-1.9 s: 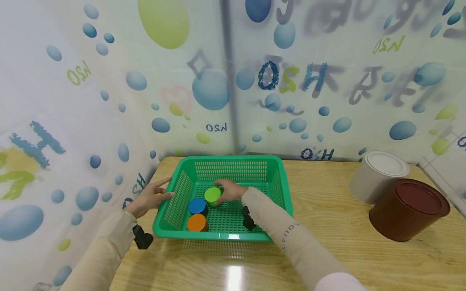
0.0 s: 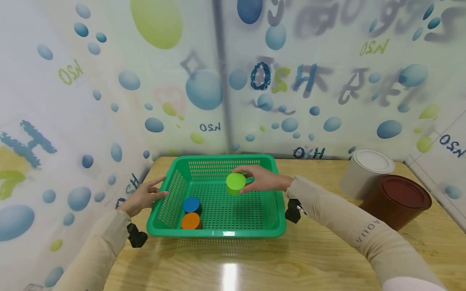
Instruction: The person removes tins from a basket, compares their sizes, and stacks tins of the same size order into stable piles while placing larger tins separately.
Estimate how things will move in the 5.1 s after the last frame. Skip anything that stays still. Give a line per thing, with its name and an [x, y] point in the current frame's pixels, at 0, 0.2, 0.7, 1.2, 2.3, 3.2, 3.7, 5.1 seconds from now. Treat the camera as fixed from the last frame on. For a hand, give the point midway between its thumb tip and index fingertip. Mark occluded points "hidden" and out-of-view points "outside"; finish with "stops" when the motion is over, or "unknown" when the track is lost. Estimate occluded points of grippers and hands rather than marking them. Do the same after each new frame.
small green round tin: [236, 184] [248, 184] [277, 182] [303, 182] [306, 203] stops
right hand: [231, 184] [243, 183] [273, 180] [299, 180] [302, 200] [302, 198] [304, 184] [214, 164]

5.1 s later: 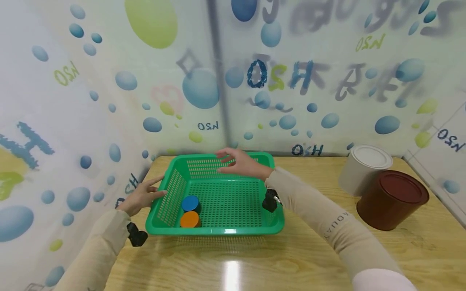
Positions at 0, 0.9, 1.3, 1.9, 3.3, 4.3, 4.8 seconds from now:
small blue round tin: [191, 205] [191, 205] [191, 205] [190, 204] [193, 203] [205, 204] [207, 203]
right hand: [212, 162] [188, 185] [186, 195] [187, 201] [190, 203] [200, 202] [203, 200]

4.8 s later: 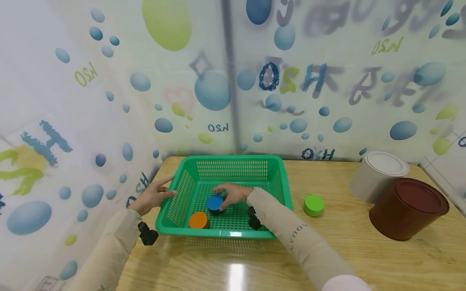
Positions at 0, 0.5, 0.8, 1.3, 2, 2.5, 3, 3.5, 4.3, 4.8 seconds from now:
small blue round tin: [216, 205] [216, 204] [216, 204] [215, 202] [220, 188] [235, 190] [263, 182] [298, 178] [316, 196] [317, 199]
right hand: [211, 201] [209, 205] [209, 205] [209, 202] [213, 188] [228, 189] [258, 180] [293, 176] [310, 193] [310, 196]

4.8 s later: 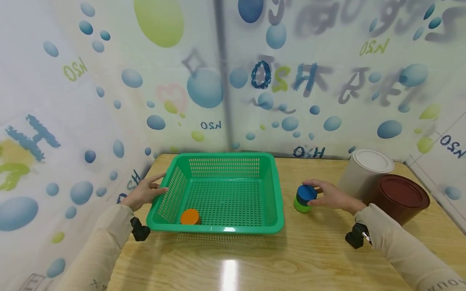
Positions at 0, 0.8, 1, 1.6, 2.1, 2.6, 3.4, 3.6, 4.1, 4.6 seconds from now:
right hand: [301, 193] [301, 193] [301, 193] [304, 183] [287, 176] [249, 182] [200, 180] [193, 183] [188, 192] [189, 208]

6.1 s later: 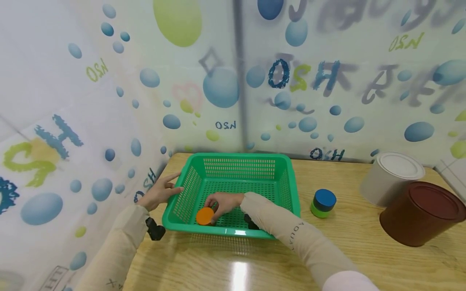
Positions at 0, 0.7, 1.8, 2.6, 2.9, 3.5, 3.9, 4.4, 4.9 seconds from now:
small orange round tin: [206, 217] [210, 213] [217, 206] [216, 202] [216, 197] [230, 199] [251, 192] [289, 183] [318, 184]
right hand: [204, 217] [205, 212] [212, 204] [211, 202] [210, 197] [225, 198] [246, 191] [285, 181] [314, 181]

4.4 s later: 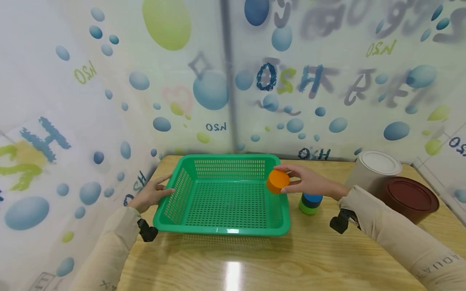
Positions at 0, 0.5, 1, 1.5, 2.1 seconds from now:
small orange round tin: [278, 181] [305, 182] [314, 188] [315, 189] hidden
right hand: [274, 179] [301, 178] [309, 185] [310, 185] unknown

